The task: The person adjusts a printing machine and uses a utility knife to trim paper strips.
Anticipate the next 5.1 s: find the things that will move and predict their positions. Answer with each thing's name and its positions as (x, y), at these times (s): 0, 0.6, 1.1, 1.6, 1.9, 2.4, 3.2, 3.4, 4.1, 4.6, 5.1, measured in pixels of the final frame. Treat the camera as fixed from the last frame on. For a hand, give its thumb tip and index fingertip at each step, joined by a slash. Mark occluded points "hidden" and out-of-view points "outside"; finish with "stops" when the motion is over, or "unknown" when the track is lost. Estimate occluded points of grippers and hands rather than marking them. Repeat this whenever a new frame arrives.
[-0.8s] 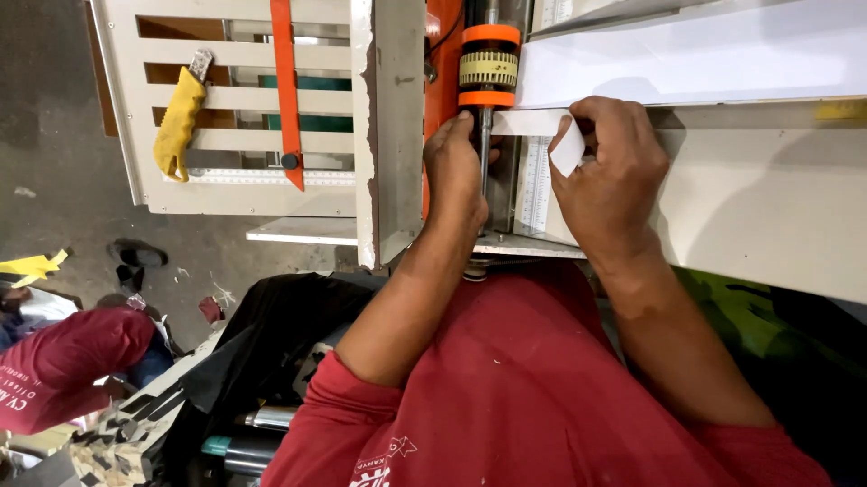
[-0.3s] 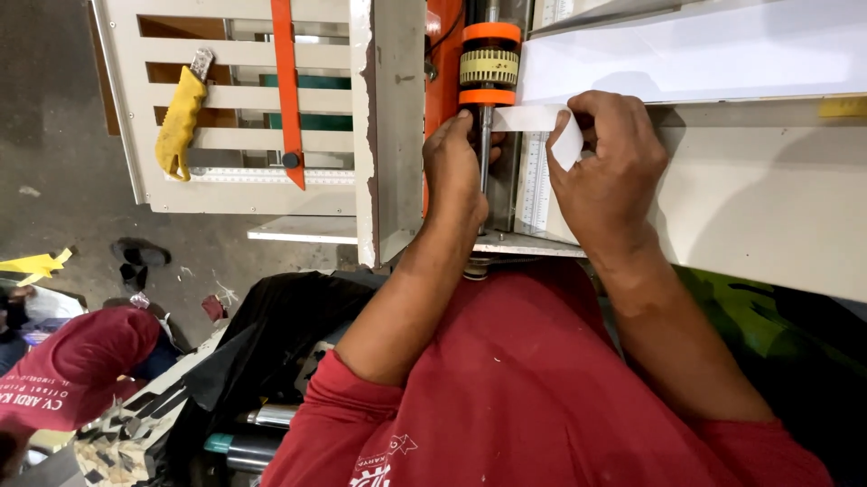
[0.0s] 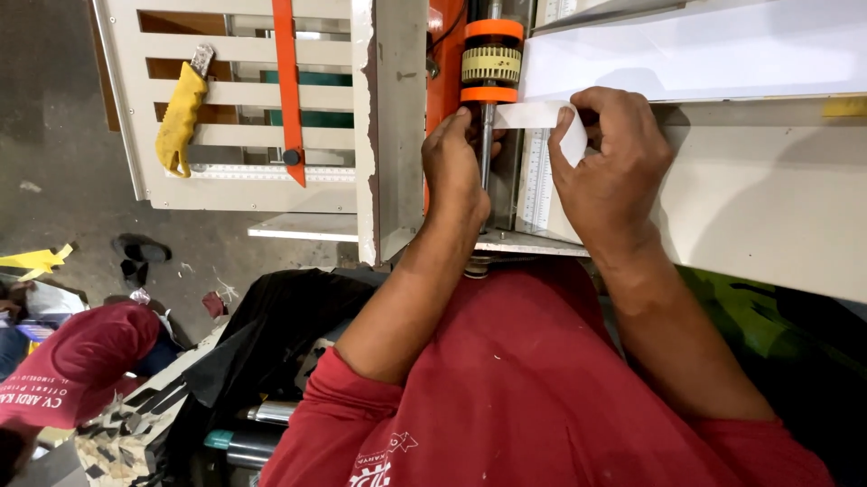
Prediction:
white paper strip: (546, 116) (545, 112) (542, 108) (539, 111) (540, 109) (540, 112) (536, 112) (536, 112) (527, 111) (524, 118) (519, 118)
left hand: (463, 112)/(483, 110) (475, 116)/(491, 113) (482, 103)/(501, 112) (480, 103)/(499, 117) (485, 110)/(504, 119) (480, 118)/(500, 135) (488, 146)/(481, 161) (485, 152)/(481, 165) (487, 156)/(482, 160) (494, 171)/(492, 175) (485, 173)/(484, 174)
right hand: (562, 109)/(576, 109) (562, 108)/(573, 107) (562, 109)/(575, 106) (553, 111)/(567, 104) (550, 112)/(570, 101) (536, 110)/(552, 95) (525, 103)/(528, 97) (524, 104)/(529, 95) (512, 109)/(520, 96) (507, 115)/(510, 106) (505, 116)/(508, 107)

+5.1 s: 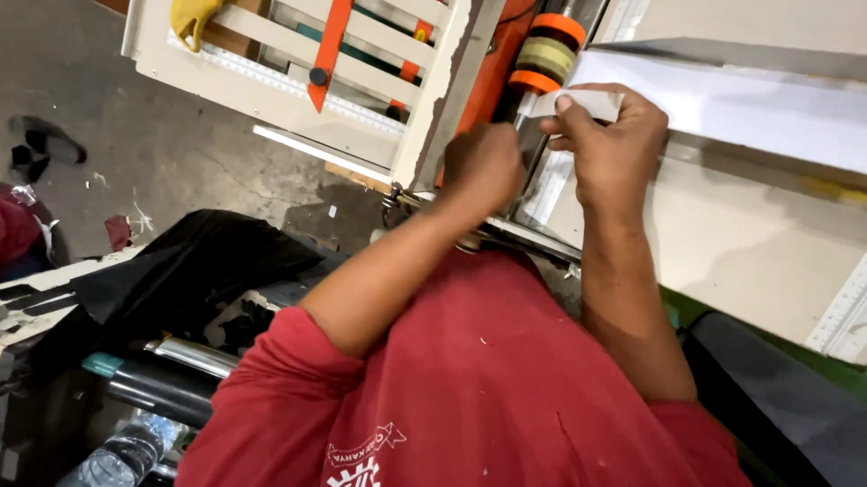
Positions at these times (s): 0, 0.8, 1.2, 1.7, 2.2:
white paper strip: (577, 104) (568, 96) (559, 102) (576, 115) hidden
yellow utility knife: (195, 12) (195, 12) (195, 12) (195, 12) outside
left hand: (511, 155)/(507, 157) (525, 162)/(524, 163) (527, 120)/(520, 110) (541, 146)/(519, 114) (519, 296)/(536, 240)
right hand: (566, 97)/(571, 91) (552, 92)/(556, 90) (550, 106)/(560, 103) (715, 67)/(703, 55) outside

